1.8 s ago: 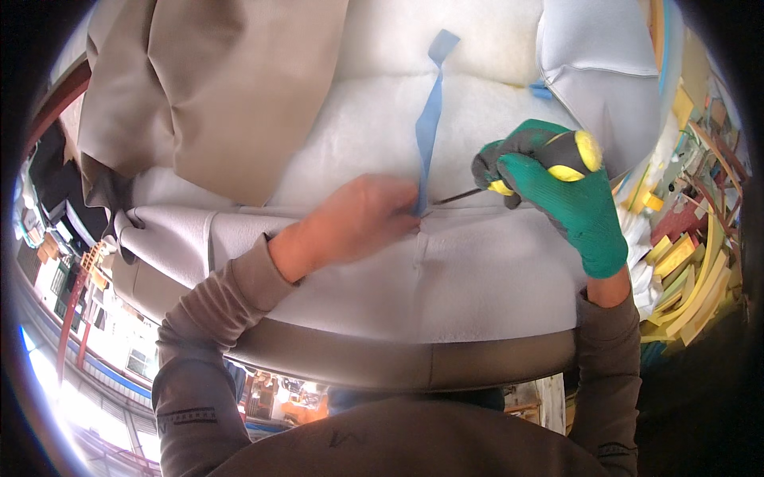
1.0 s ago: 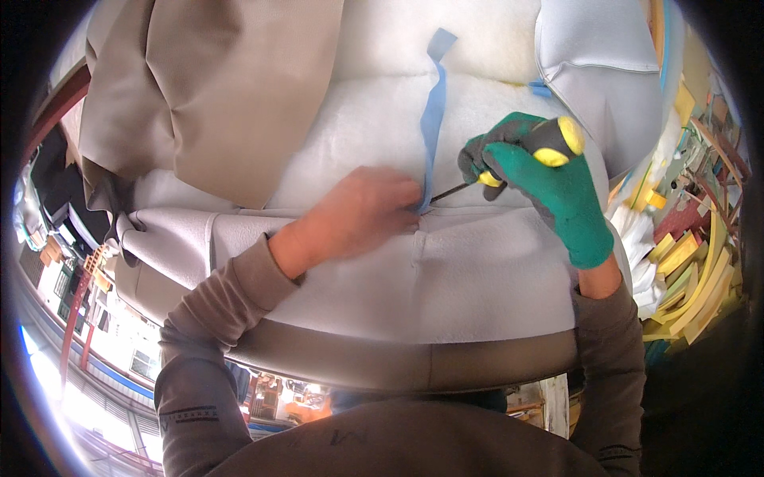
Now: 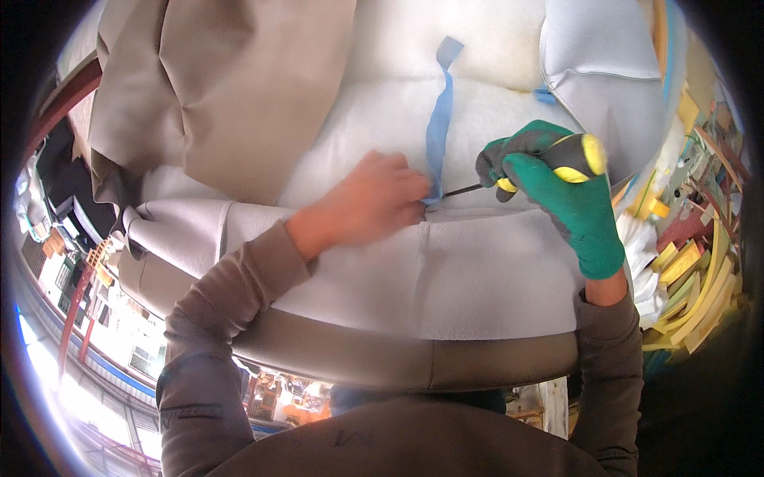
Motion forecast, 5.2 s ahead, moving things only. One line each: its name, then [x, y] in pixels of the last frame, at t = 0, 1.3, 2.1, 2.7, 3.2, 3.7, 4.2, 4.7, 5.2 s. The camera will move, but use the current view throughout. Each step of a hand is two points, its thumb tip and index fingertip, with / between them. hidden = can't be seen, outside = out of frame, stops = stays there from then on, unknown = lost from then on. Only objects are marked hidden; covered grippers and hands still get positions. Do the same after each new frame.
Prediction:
yellow and black screwdriver: [528, 175] [475, 134] [454, 145] [466, 133] [450, 155] [485, 127] [459, 152] [468, 159] [545, 119]
left hand: [414, 213]/[417, 202] [413, 224]/[415, 212] [407, 222]/[406, 210] [411, 224]/[409, 212] [405, 224]/[405, 214] [407, 226]/[405, 219] [410, 228]/[400, 223] [401, 225]/[399, 223] [404, 234]/[398, 230]
right hand: [513, 160]/[506, 160] [458, 128]/[459, 122] [438, 139]/[435, 139] [451, 124]/[443, 122] [433, 144]/[429, 150] [468, 106]/[458, 107] [439, 152]/[437, 147] [452, 158]/[451, 154] [550, 80]/[533, 90]

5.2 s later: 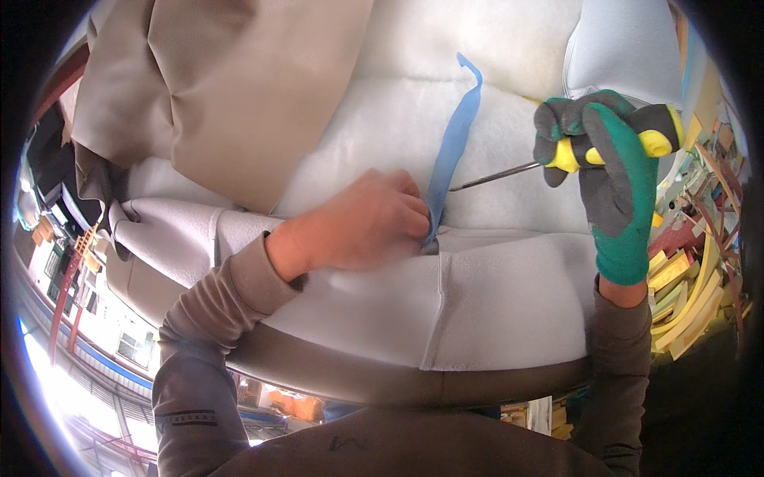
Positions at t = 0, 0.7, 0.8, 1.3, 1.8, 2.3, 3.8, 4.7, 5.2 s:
yellow and black screwdriver: [579, 151] [540, 160] [555, 153] [553, 151] [556, 161] [502, 169] [506, 189] [449, 183] [504, 149]
blue fabric strip: [452, 145] [457, 154] [457, 152] [450, 170] [448, 174] [442, 202] [437, 230] [431, 237] [433, 218]
left hand: [411, 247]/[405, 243] [400, 240]/[387, 233] [400, 239]/[384, 232] [409, 261]/[388, 251] [411, 269]/[391, 259] [410, 271]/[393, 259] [408, 269]/[384, 254] [409, 262]/[401, 256] [410, 262]/[407, 256]
right hand: [591, 112]/[570, 118] [531, 125]/[516, 126] [555, 114]/[535, 117] [553, 118]/[534, 125] [544, 122]/[527, 126] [468, 164]/[466, 157] [457, 191]/[450, 185] [427, 188]/[427, 183] [472, 136]/[466, 136]

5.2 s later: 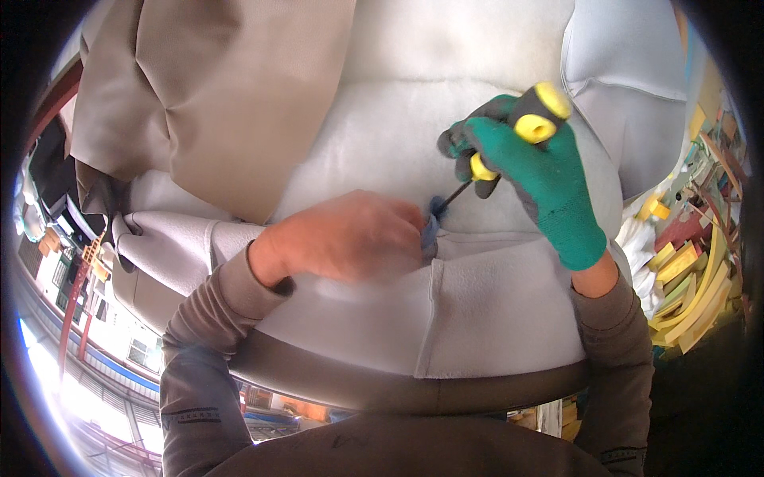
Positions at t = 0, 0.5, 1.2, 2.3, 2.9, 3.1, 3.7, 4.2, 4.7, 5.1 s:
yellow and black screwdriver: [501, 151] [455, 176] [501, 159] [473, 160] [584, 76] [673, 149] [434, 234] [364, 257] stops
taupe leather upholstery cover: [355, 298] [355, 298] [355, 298] [355, 298] [355, 298] [355, 298] [398, 211] [485, 379] [481, 275] [507, 221]
left hand: [408, 270]/[405, 264] [407, 260]/[398, 243] [417, 242]/[413, 218] [415, 233]/[414, 229] [427, 208]/[415, 199] [328, 140]/[317, 112] unknown
right hand: [467, 138]/[461, 139] [426, 179]/[425, 179] [469, 147]/[464, 141] [454, 145]/[446, 152] [636, 61]/[598, 44] [714, 195]/[705, 152] [574, 324]/[572, 322] [480, 312]/[481, 312] [531, 242]/[534, 235] [568, 223]/[585, 221]

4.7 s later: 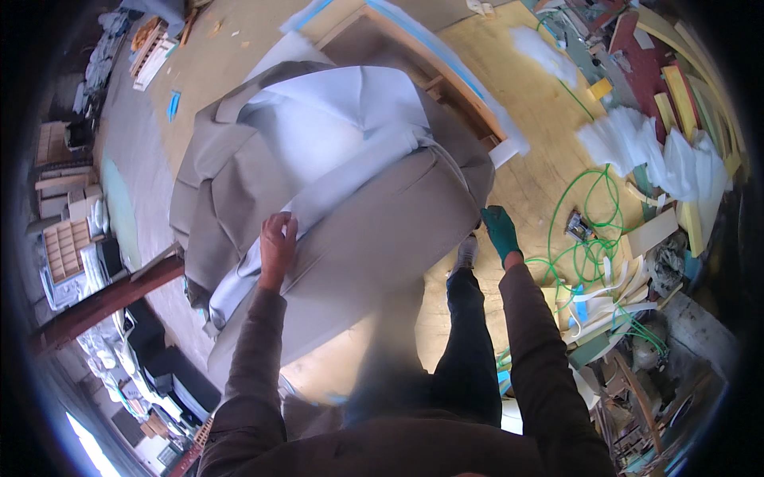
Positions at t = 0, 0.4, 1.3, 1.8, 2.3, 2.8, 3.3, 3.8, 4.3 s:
taupe leather upholstery cover: [328, 209] [356, 196] [401, 165] [404, 179] [394, 177] [385, 187] [403, 183] [392, 192] [387, 206]
left hand: [294, 222]/[292, 222] [358, 133]/[347, 134] [371, 69]/[362, 67] [417, 102]/[415, 99] [373, 169]/[367, 155] [378, 142]/[381, 139] [446, 179]/[448, 177] [447, 203]/[442, 201] [440, 198]/[442, 192]
right hand: [480, 215]/[487, 212] [477, 176]/[499, 163] [516, 135]/[512, 128] [529, 151]/[537, 147] [440, 205]/[439, 193] [442, 191]/[441, 189] [489, 231]/[490, 224] [429, 221]/[437, 220] [433, 253]/[435, 247]

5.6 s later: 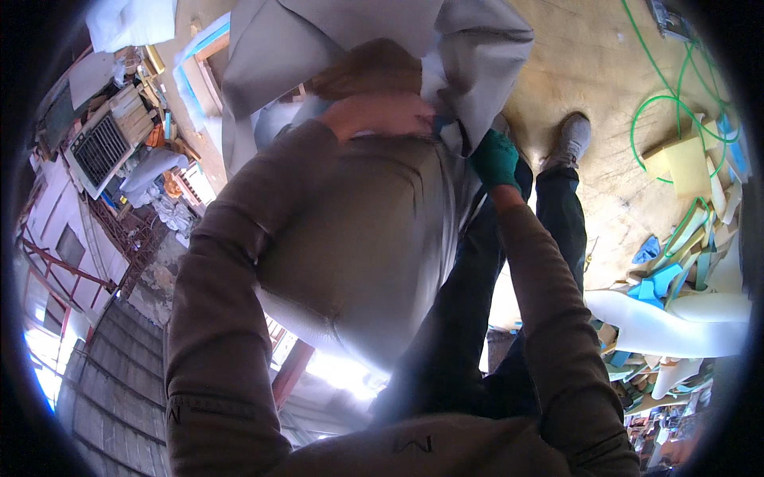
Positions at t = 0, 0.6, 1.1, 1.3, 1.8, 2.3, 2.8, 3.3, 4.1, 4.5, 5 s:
taupe leather upholstery cover: [376, 173] [370, 176] [378, 170] [381, 168] [375, 164] [369, 176] [382, 190] [381, 181] [371, 166] [383, 174] [353, 175]
left hand: [427, 134]/[424, 129] [414, 142]/[413, 135] [438, 123]/[433, 120] [438, 127]/[435, 121] [433, 126]/[426, 122] [429, 139]/[419, 128] [440, 126]/[436, 122] [450, 124]/[452, 114] [434, 129]/[423, 126] [441, 119]/[431, 115] [300, 145]/[297, 140]
right hand: [473, 143]/[477, 136] [453, 190]/[453, 177] [463, 135]/[470, 134] [481, 146]/[481, 141] [477, 142]/[477, 127] [456, 153]/[461, 152] [464, 147]/[467, 147] [472, 144]/[475, 149] [455, 141]/[459, 138] [463, 142]/[468, 136] [507, 112]/[510, 94]

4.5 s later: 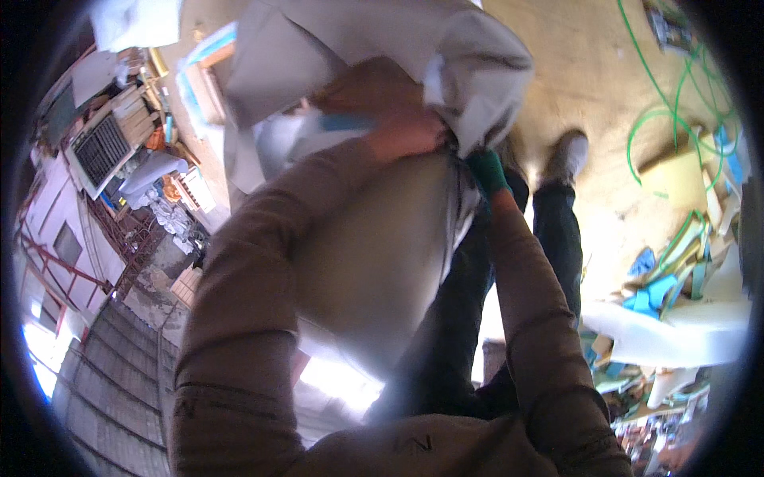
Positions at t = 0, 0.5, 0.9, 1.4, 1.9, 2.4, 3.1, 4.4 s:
taupe leather upholstery cover: [382, 188] [353, 191] [358, 210] [365, 208] [380, 180] [381, 184] [368, 185] [359, 187]
left hand: [440, 136]/[431, 132] [302, 159]/[298, 153] [329, 207]/[322, 179] [323, 184]/[318, 167] [332, 137]/[338, 132] [349, 153]/[335, 133] [325, 165]/[321, 146] [329, 134]/[325, 125]
right hand: [462, 158]/[466, 151] [506, 132]/[509, 115] [383, 135]/[357, 126] [377, 140]/[367, 128] [377, 112]/[386, 106] [388, 115]/[385, 106] [372, 121]/[371, 110] [334, 120]/[330, 111]

